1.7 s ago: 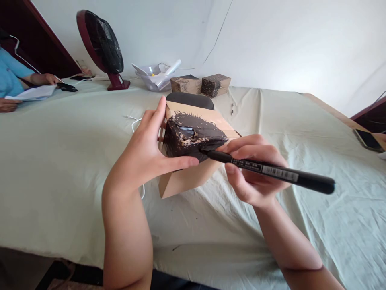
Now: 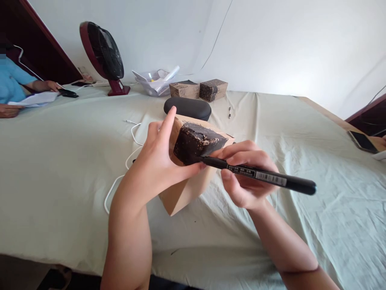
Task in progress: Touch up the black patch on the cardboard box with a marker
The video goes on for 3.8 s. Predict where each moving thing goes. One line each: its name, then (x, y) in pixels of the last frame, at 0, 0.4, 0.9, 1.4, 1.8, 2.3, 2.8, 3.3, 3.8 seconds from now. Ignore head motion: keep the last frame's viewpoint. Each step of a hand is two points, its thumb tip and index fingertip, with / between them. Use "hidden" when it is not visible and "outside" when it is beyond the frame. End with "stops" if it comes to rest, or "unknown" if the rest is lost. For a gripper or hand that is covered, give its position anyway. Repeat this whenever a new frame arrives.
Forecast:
cardboard box with black patch: (193, 160) (193, 161) (193, 153) (190, 129) (189, 132) (190, 133) (197, 127) stops
black marker: (258, 175) (273, 156) (277, 143) (247, 131) (238, 136) (228, 140) (251, 145) (252, 148) (242, 150)
black marker cap: hidden hidden hidden (219, 155) (217, 156) (220, 138) (206, 131) (209, 137) (212, 148)
left hand: (203, 166)/(176, 107) (193, 166)/(173, 109) (186, 167)/(175, 109) (189, 144)/(172, 116) (183, 146)/(170, 119) (183, 141)/(170, 114) (200, 132)/(200, 131) (201, 134)/(201, 135) (210, 147)/(213, 150)
right hand: (220, 171)/(227, 168) (237, 153)/(246, 153) (245, 140)/(252, 141) (234, 131)/(231, 131) (218, 158)/(215, 152) (220, 143)/(220, 139) (234, 145)/(231, 139) (245, 142)/(236, 141) (229, 142)/(222, 147)

